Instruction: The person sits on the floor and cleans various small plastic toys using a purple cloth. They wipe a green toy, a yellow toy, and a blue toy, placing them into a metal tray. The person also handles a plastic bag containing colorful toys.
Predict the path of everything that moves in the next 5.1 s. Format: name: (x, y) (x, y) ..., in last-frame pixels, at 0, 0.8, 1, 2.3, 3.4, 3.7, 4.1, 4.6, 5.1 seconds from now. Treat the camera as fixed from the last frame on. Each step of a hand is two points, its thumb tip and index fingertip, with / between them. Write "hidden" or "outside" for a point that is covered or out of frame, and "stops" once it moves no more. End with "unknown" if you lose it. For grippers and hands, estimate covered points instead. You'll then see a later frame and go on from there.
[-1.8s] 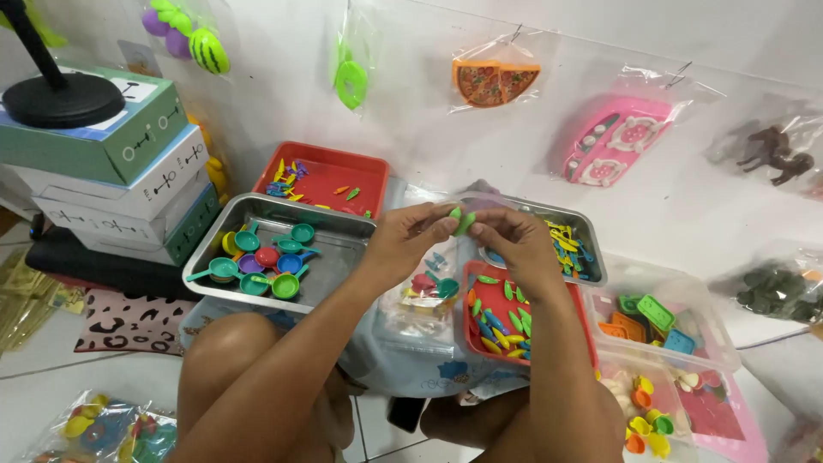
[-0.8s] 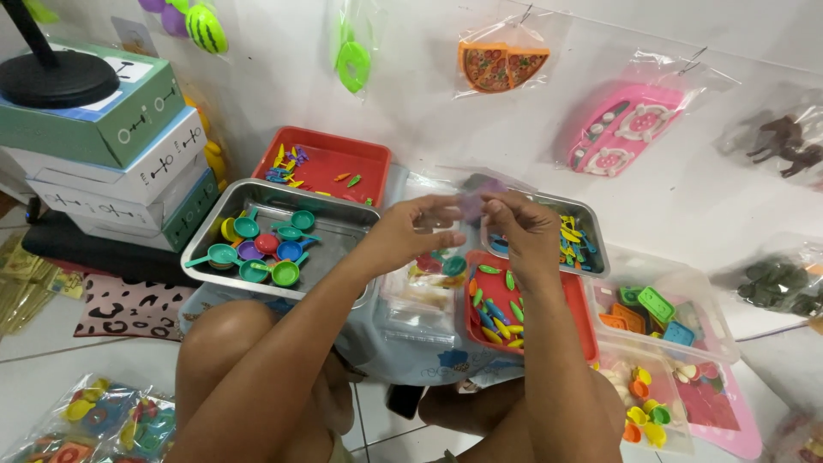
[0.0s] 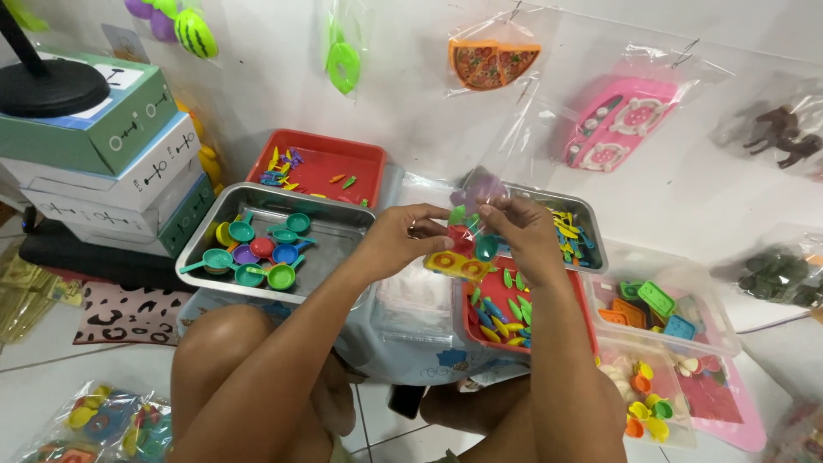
clear plastic bag of colorful toys: (471, 239) (468, 240) (466, 242) (418, 243) (430, 273) (429, 270) (427, 265) (452, 246) (446, 252)
small green toy vegetable: (457, 215) (441, 229) (440, 232) (390, 250) (413, 277) (412, 275) (408, 273) hidden hidden
left hand: (448, 249)/(452, 217) (449, 277)/(453, 245) (452, 277)/(455, 245) (427, 183)/(434, 179) (465, 244)/(472, 230) (462, 238)/(470, 225) (456, 221)/(460, 210) (457, 235)/(455, 195) (449, 230)/(450, 219)
right hand: (484, 210)/(486, 205) (473, 219)/(473, 215) (466, 224)/(466, 215) (442, 256)/(444, 250) (522, 208)/(529, 193) (501, 219)/(502, 202) (543, 220)/(564, 148) (486, 214)/(488, 208) (473, 235)/(471, 229)

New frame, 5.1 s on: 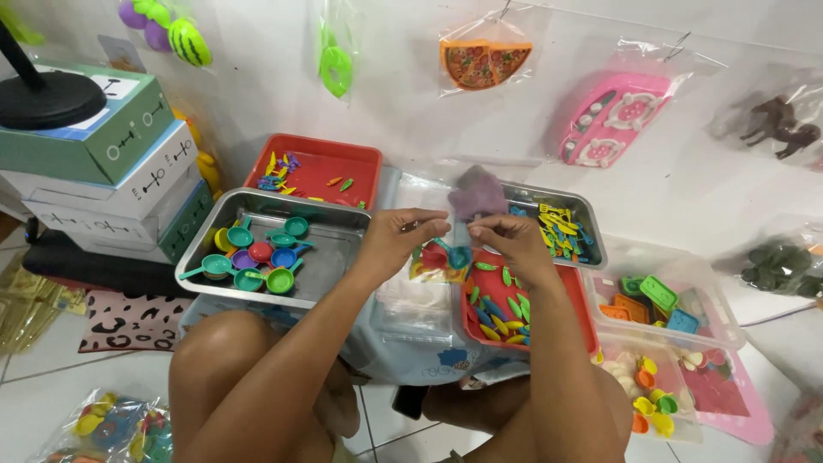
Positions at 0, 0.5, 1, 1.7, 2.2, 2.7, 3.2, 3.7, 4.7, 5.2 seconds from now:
clear plastic bag of colorful toys: (442, 250) (442, 248) (431, 244) (435, 232) (457, 246) (455, 232) (455, 227) (445, 210) (443, 214) (457, 288)
small green toy vegetable: hidden hidden hidden hidden (427, 237) (427, 214) (424, 213) (416, 193) (413, 212) (442, 267)
left hand: (443, 227)/(445, 217) (428, 215)/(420, 194) (425, 222)/(419, 212) (424, 218)/(426, 215) (451, 262)/(443, 209) (445, 254)/(437, 217) (450, 250)/(440, 223) (435, 223)/(419, 214) (446, 241)/(441, 221) (450, 305)/(449, 289)
right hand: (469, 232)/(467, 226) (484, 227)/(481, 224) (474, 225)/(471, 216) (473, 232)/(474, 211) (473, 238)/(472, 217) (484, 227)/(483, 212) (480, 239)/(487, 212) (458, 244)/(463, 233) (465, 236)/(468, 204) (478, 249)/(479, 242)

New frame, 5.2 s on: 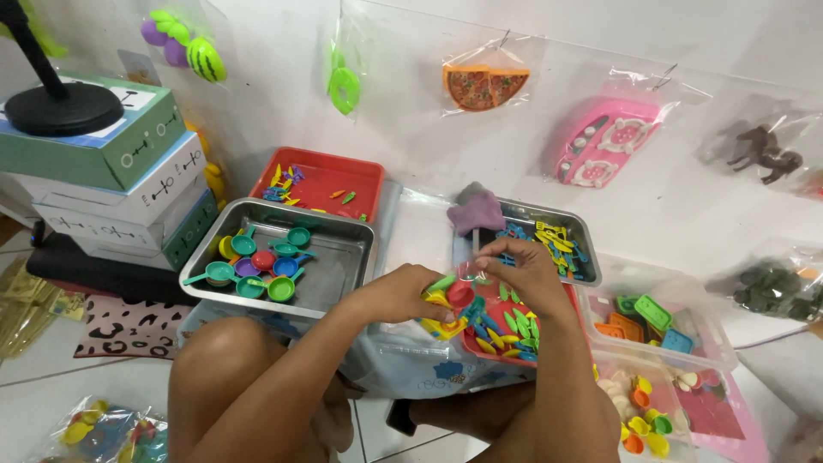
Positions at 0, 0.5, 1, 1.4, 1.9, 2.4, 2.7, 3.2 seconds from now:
clear plastic bag of colorful toys: (455, 304) (457, 302) (458, 302) (460, 301) (461, 302) (463, 255) (451, 238) (434, 221)
small green toy vegetable: (441, 283) (447, 278) (446, 274) (448, 274) (449, 274) (437, 246) (423, 228) (395, 214)
left hand: (448, 321)/(447, 305) (451, 319)/(445, 311) (451, 314)/(444, 311) (454, 313)/(449, 307) (457, 312)/(452, 307) (452, 284)/(451, 274) (452, 264)/(449, 242) (427, 247)/(426, 224)
right hand: (476, 266)/(477, 259) (479, 247)/(475, 250) (472, 255)/(477, 265) (472, 252)/(477, 262) (473, 253)/(477, 261) (551, 230)/(494, 217) (470, 269)/(479, 253) (504, 245)/(483, 222)

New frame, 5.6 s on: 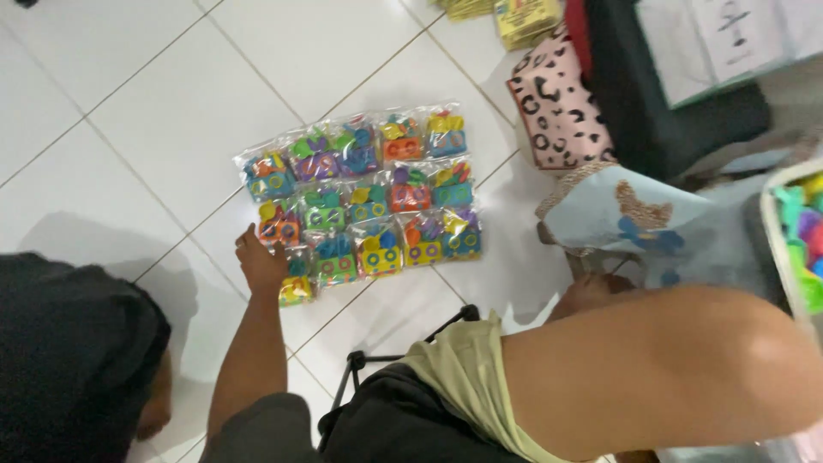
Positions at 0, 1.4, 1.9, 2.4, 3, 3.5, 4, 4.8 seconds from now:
left hand: (282, 246)/(254, 228) (699, 364)/(715, 372) unknown

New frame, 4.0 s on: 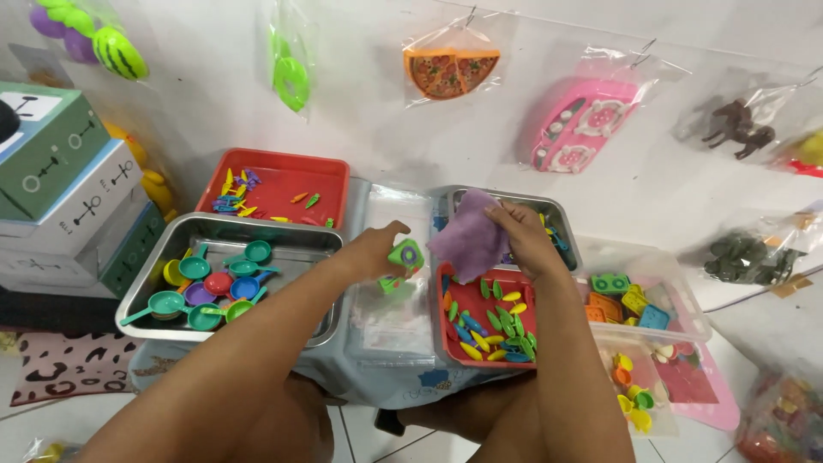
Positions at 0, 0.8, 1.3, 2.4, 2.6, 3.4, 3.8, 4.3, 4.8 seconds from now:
purple cloth: (468, 237) (433, 241) (442, 242) (429, 265) (428, 260) (437, 264) (431, 264) (421, 271) (474, 234)
green toy stove: (403, 262) (387, 285) (387, 285) (387, 285) (387, 285) (387, 285) (387, 285) (387, 285) (398, 268)
left hand: (405, 276)/(404, 240) (441, 223)/(433, 219) (421, 222)/(416, 219) (437, 234)/(442, 221) (441, 227)/(441, 221) (447, 225)/(440, 221) (445, 220)/(439, 210) (429, 228)/(416, 228) (397, 230)/(400, 222)
right hand: (490, 210)/(487, 221) (415, 276)/(445, 212) (468, 217)/(463, 228) (458, 230)/(453, 228) (464, 228)/(459, 229) (461, 229)/(452, 231) (433, 246)/(448, 216) (420, 275)/(422, 260) (475, 221)/(480, 224)

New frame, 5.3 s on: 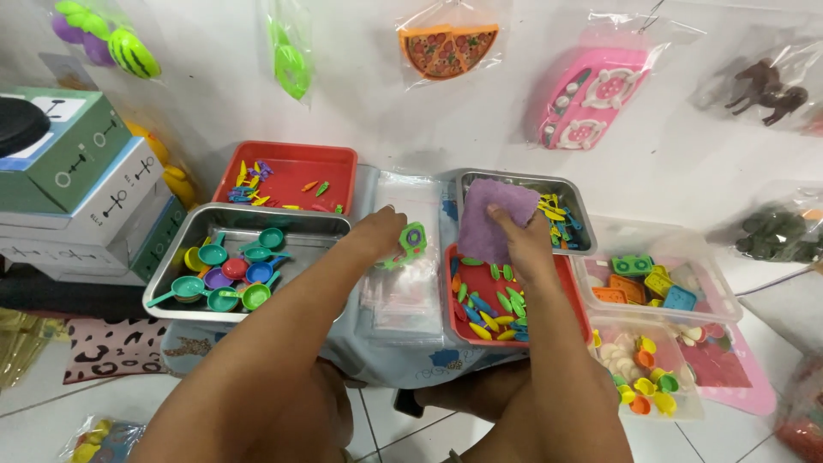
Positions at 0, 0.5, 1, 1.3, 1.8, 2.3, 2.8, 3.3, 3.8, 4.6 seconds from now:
purple cloth: (494, 220) (463, 264) stops
green toy stove: (405, 244) (433, 248) (440, 224) (437, 224) (441, 225) (442, 227) (442, 230) stops
left hand: (402, 255)/(399, 231) (429, 251)/(431, 235) (442, 245)/(451, 218) (447, 242)/(454, 217) (445, 238)/(457, 218) (448, 241)/(456, 223) (452, 238)/(455, 233) (451, 240)/(454, 234) (452, 244)/(455, 236) (452, 243)/(454, 242)
right hand: (484, 208)/(500, 200) (457, 235)/(462, 208) (470, 237)/(481, 220) (474, 237)/(483, 218) (479, 231)/(488, 215) (471, 241)/(486, 225) (478, 247)/(491, 228) (478, 246)/(494, 230) (480, 250)/(499, 233) (478, 253)/(493, 235)

